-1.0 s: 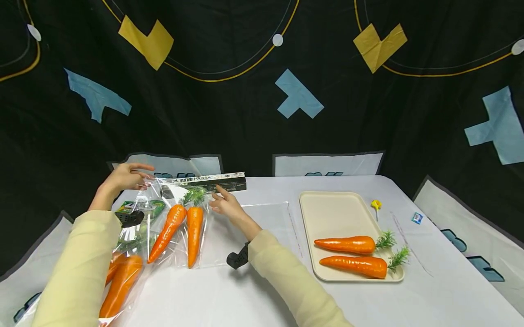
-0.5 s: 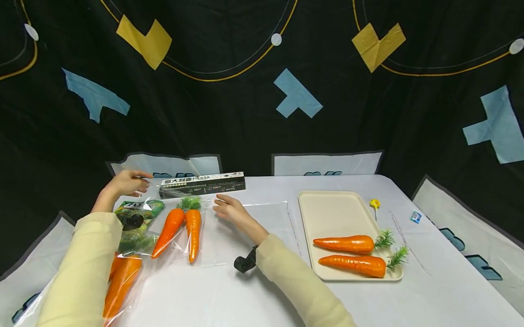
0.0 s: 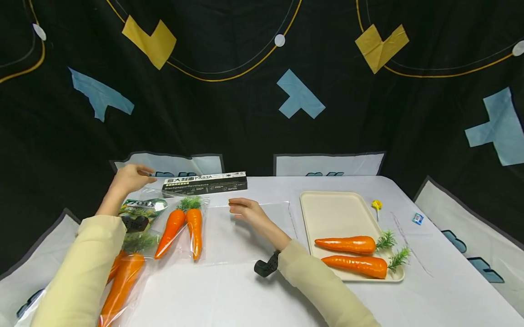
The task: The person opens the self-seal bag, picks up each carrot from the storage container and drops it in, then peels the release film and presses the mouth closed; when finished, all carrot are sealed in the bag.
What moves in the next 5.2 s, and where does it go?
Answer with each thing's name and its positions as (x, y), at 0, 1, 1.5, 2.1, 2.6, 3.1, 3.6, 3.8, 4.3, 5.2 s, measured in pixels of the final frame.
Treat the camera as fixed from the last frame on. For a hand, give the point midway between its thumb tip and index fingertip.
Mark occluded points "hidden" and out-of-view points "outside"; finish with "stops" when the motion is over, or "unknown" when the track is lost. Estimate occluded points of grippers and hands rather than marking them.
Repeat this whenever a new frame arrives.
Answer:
clear self-seal bag: (250, 234) (250, 234) (250, 234) (258, 238) (259, 242) (261, 244) (262, 241) (262, 239) (267, 234) (269, 228)
left hand: (151, 176) (228, 202) (247, 223) (248, 234) (251, 237) (252, 236) (254, 227) (254, 225) (261, 222) (265, 209)
right hand: (224, 204) (279, 213) (290, 209) (290, 213) (290, 214) (292, 213) (297, 212) (298, 211) (299, 206) (300, 205)

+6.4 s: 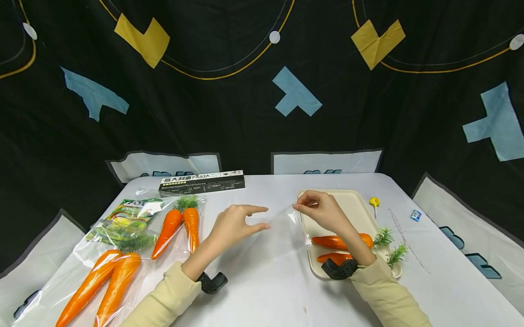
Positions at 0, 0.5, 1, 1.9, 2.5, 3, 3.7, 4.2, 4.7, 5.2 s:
clear self-seal bag: (260, 238) (263, 240) (263, 237) (260, 219) (253, 208) (261, 221) (264, 227) stops
orange carrot with green top: (341, 243) (341, 243) (341, 243) (341, 243) (341, 243) (341, 243) (341, 243) (348, 243) (349, 228) (330, 222)
left hand: (263, 217) (269, 220) (273, 220) (252, 192) (246, 188) (259, 202) (265, 210) stops
right hand: (289, 206) (288, 207) (288, 207) (286, 205) (277, 210) (287, 215) (328, 227) (348, 240) (348, 229) (332, 222)

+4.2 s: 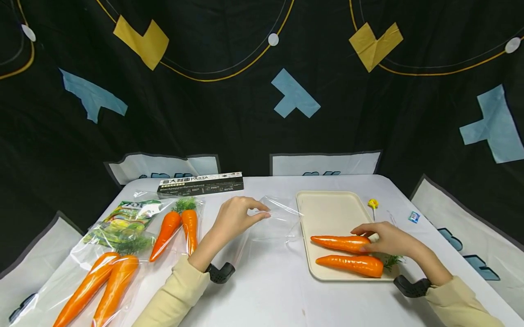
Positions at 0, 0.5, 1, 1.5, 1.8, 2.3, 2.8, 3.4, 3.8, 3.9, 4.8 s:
clear self-seal bag: (262, 229) (262, 230) (261, 232) (260, 234) (259, 235) (260, 236) (258, 238) stops
orange carrot with green top: (347, 243) (347, 228) (329, 223) (302, 221) (291, 223) (282, 226) (276, 231) (276, 233) (276, 233) (276, 233) (267, 230)
right hand: (347, 241) (347, 230) (330, 223) (304, 221) (293, 223) (284, 226) (277, 231) (289, 232) (300, 231) (302, 231) (288, 225)

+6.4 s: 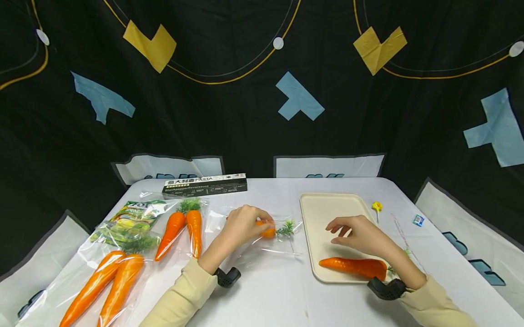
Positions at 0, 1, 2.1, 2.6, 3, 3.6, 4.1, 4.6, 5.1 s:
orange carrot with green top: (359, 266) (359, 266) (334, 243) (305, 241) (288, 240) (282, 242) (283, 243) (284, 243) (270, 240)
right hand: (323, 236) (361, 267) (336, 245) (308, 242) (291, 241) (286, 243) (304, 239) (312, 237) (296, 233)

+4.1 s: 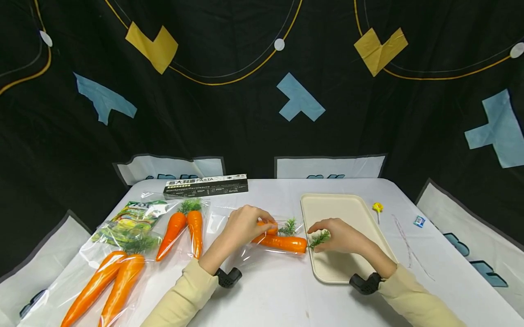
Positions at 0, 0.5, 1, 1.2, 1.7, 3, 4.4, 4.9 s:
clear self-seal bag: (260, 239) (261, 239) (260, 239) (260, 239) (260, 238) (259, 239) (258, 238) (261, 228)
orange carrot with green top: (266, 228) (266, 228) (266, 228) (266, 228) (266, 228) (266, 228) (266, 228) (255, 218)
orange carrot with green top: (284, 243) (284, 244) (271, 240) (265, 239) (261, 240) (257, 238) (257, 238) (262, 235)
left hand: (269, 225) (269, 225) (269, 224) (269, 224) (269, 225) (271, 221) (275, 211) (262, 192)
right hand: (305, 240) (313, 238) (296, 233) (289, 233) (284, 235) (298, 260) (297, 246) (306, 222)

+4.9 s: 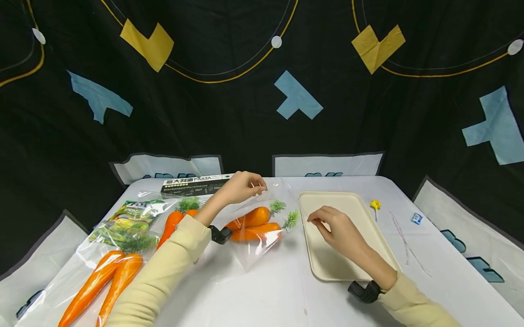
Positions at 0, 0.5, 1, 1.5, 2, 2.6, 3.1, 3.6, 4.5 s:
clear self-seal bag: (259, 227) (268, 216) (275, 205) (273, 201) (265, 205) (264, 208) stops
orange carrot with green top: (252, 218) (254, 219) (263, 217) (260, 216) (250, 220) (251, 222) (250, 223) stops
orange carrot with green top: (260, 233) (272, 229) (283, 224) (280, 224) (267, 229) (268, 233) stops
thin clear release film strip: hidden hidden hidden hidden hidden hidden hidden (288, 162) (313, 175)
left hand: (260, 190) (248, 178) (239, 171) (239, 166) (248, 168) (254, 174) (257, 176) (257, 177) (251, 179)
right hand: (304, 221) (314, 198) (322, 177) (324, 177) (318, 187) (284, 164) (274, 160) (282, 157) (317, 162)

